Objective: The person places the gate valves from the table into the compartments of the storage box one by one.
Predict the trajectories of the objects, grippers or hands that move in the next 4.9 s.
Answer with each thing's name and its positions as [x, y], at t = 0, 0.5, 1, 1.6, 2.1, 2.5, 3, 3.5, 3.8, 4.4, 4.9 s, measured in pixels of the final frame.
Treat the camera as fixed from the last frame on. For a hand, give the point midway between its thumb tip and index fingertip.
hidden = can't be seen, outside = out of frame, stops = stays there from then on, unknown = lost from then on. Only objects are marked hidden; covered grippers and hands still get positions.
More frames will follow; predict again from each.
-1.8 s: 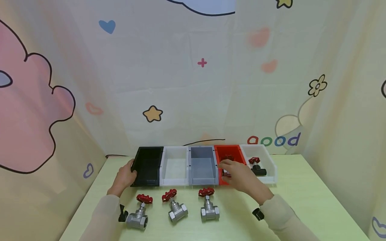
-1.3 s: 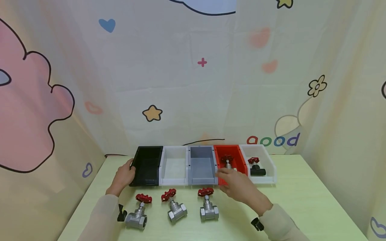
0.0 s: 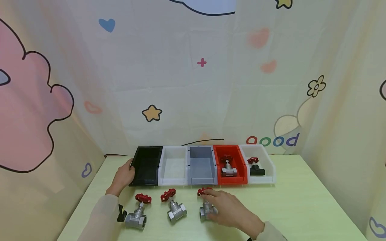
silver gate valve with red handwheel: [206, 205] [206, 205] [206, 205] [206, 205] [206, 205] [206, 204] [204, 201] [205, 194] [205, 188] [204, 179] [204, 172]
right hand: [204, 201] [203, 209] [202, 211] [204, 209] [203, 209] [203, 209] [201, 206] [202, 199] [202, 195] [201, 186] [202, 177]

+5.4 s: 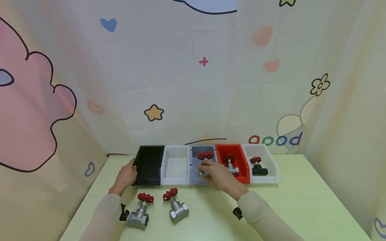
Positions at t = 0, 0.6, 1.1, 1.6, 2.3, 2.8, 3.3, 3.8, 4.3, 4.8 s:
right hand: [202, 171] [201, 168] [199, 166] [199, 167] [198, 167] [199, 167] [200, 168] [200, 167] [197, 164] [198, 161]

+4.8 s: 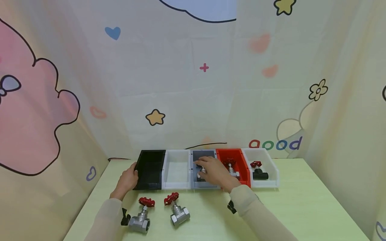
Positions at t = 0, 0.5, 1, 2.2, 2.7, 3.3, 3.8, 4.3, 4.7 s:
right hand: [199, 165] [209, 162] [221, 159] [250, 157] [259, 159] [269, 163] stops

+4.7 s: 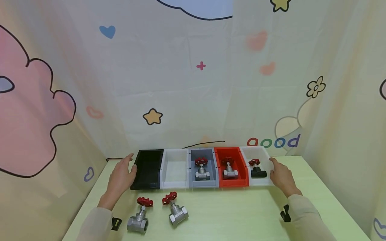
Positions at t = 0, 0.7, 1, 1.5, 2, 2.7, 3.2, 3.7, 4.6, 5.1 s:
silver gate valve with red handwheel: [141, 216] [141, 216] [141, 216] [141, 216] [141, 216] [141, 216] [141, 215] [141, 215] [142, 215] [139, 205]
left hand: [140, 157] [149, 166] [153, 177] [155, 190] [155, 204] [154, 216] [153, 221] [154, 221] [152, 221] [148, 210]

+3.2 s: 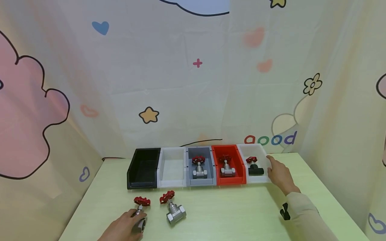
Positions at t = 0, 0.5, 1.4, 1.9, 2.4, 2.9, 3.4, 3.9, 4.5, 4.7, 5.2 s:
silver gate valve with red handwheel: [138, 215] [138, 215] [139, 215] [136, 204] [133, 195] [133, 188] [133, 181] [135, 175] [137, 169] [139, 166] [142, 163]
left hand: [151, 221] [151, 221] [150, 220] [146, 209] [143, 200] [143, 194] [143, 186] [144, 180] [148, 173] [149, 171] [152, 167]

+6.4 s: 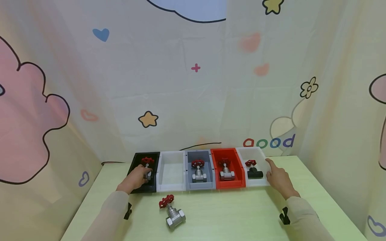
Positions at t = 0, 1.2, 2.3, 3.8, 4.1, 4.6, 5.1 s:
left hand: [155, 172] [154, 173] [156, 162] [167, 172] [172, 177] [175, 186] [179, 199]

